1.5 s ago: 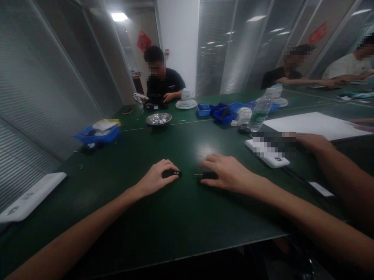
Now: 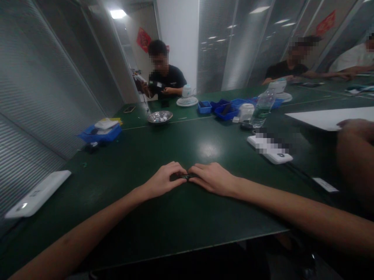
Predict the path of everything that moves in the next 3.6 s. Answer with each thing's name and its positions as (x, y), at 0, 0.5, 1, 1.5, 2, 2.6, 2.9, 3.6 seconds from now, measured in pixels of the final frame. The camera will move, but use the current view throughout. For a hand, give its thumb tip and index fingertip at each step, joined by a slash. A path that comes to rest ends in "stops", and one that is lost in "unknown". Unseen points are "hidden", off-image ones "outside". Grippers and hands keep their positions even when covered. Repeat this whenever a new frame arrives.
small black-handled screwdriver: (193, 176) (204, 166) (203, 167) (202, 168) stops
small black plastic casing: (179, 177) (180, 177) (139, 161) (109, 153) (110, 157) hidden hidden (113, 155)
tiny green circuit board: (183, 177) (186, 185) hidden hidden hidden hidden hidden hidden
left hand: (186, 181)/(188, 178) (186, 181)/(189, 177) (143, 163)/(144, 160) (115, 155)/(111, 153) (120, 158)/(116, 159) (115, 161)/(119, 161) (118, 162)/(121, 160) (107, 153)/(106, 151)
right hand: (191, 180)/(191, 176) (199, 170)/(198, 168) (198, 170)/(197, 168) (198, 172)/(197, 169) stops

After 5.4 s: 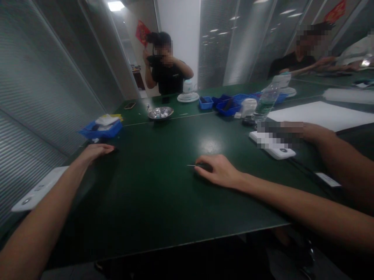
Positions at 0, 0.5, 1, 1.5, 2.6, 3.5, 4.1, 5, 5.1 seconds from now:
small black plastic casing: (114, 149) (114, 151) (114, 151) (114, 151) (175, 169) (175, 169) (178, 170) (137, 158) (126, 157)
left hand: (116, 148)/(113, 149) (95, 147)/(97, 136) (100, 153)/(107, 145) unknown

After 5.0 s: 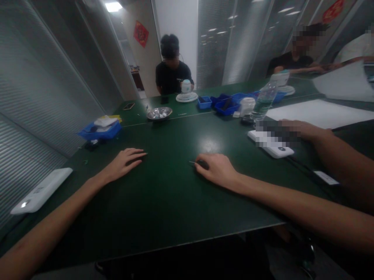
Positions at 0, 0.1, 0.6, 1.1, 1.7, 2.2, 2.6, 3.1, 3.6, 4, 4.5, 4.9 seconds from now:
small black-handled screwdriver: (201, 163) (200, 164) (201, 164) (201, 164) (201, 164) (201, 164) (201, 164) (200, 164) (197, 172) (197, 173) (194, 174) (194, 169)
small black plastic casing: (136, 159) (125, 158) (115, 159) (115, 159) (115, 159) (115, 158) (121, 158) (130, 157) (173, 173) stops
left hand: (140, 162)/(147, 155) (128, 161)/(134, 153) (105, 157)/(105, 157) (106, 156)/(105, 154) (113, 158)/(112, 156) (113, 158)/(112, 158) (115, 163)/(116, 165) (131, 161)/(132, 157) (178, 177)/(181, 171) (178, 177)/(181, 173) (180, 179)/(184, 175) (180, 180)/(185, 168)
right hand: (197, 165)/(197, 164) (197, 166)/(197, 164) (197, 166)/(197, 164) (197, 166)/(197, 164) (197, 166)/(198, 164) (197, 166)/(198, 164) (197, 166)/(197, 164) (196, 168)/(196, 165) (194, 176)/(192, 172) (193, 177)/(190, 173) (190, 179)/(188, 175) (190, 172)/(188, 169)

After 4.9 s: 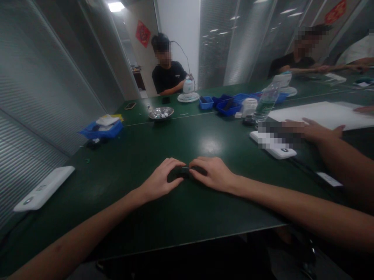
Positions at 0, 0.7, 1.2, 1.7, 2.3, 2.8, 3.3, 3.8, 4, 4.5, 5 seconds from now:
small black plastic casing: (178, 173) (131, 153) (118, 153) (118, 153) (119, 153) (119, 154) (119, 154) (117, 153) (121, 154) (177, 171) (175, 173)
left hand: (182, 179)/(187, 168) (132, 155)/(132, 153) (112, 159)/(110, 157) (117, 153)/(116, 152) (117, 155)/(118, 153) (88, 121)/(97, 125) (45, 131)/(64, 118) (120, 153)/(119, 149) (124, 156)/(123, 153) (183, 176)/(186, 173) (180, 176)/(182, 173)

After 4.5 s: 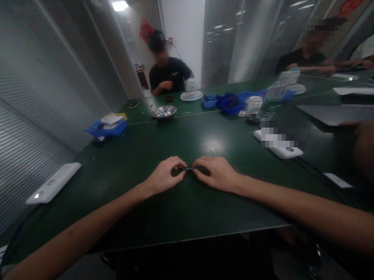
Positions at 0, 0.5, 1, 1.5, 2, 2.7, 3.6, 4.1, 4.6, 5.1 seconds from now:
small black plastic casing: (179, 169) (178, 171) (180, 173) (179, 174) (181, 173) (163, 164) (113, 152) stops
left hand: (185, 174)/(188, 171) (182, 173)/(185, 171) (186, 176)/(189, 173) (184, 177)/(189, 174) (182, 177)/(189, 174) (162, 167)/(167, 163) (103, 158)/(101, 159) (106, 152)/(103, 150) (113, 152)/(110, 150) (113, 150)/(111, 150)
right hand: (196, 172)/(194, 169) (198, 174)/(196, 172) (195, 176)/(192, 174) (198, 177)/(194, 176) (197, 172)/(194, 170) stops

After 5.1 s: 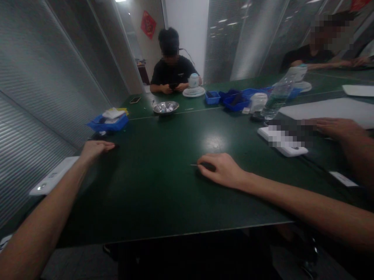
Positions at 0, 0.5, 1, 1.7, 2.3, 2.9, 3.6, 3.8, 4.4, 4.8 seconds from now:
small black-handled screwdriver: (205, 166) (205, 166) (204, 170) (198, 173) (195, 173) (204, 164) stops
small black plastic casing: (115, 145) (117, 147) (175, 170) (177, 173) (179, 173) (176, 175) (149, 158) (143, 154) (128, 145) (128, 145)
tiny green circuit board: hidden hidden (179, 169) (181, 172) (186, 178) (191, 184) (191, 184) (191, 184) (146, 155) (124, 141)
left hand: (115, 144)/(113, 145) (117, 148)/(118, 149) (181, 174)/(184, 169) (184, 177)/(186, 173) (187, 179)/(189, 174) (180, 178)/(188, 170) (134, 150)/(141, 146) (139, 149)/(146, 141) (169, 175)/(176, 175) (124, 140)/(123, 139)
right hand: (201, 168)/(199, 166) (201, 168)/(198, 167) (199, 174)/(196, 171) (197, 177)/(194, 173) (193, 178)/(192, 175) (199, 166)/(197, 165) stops

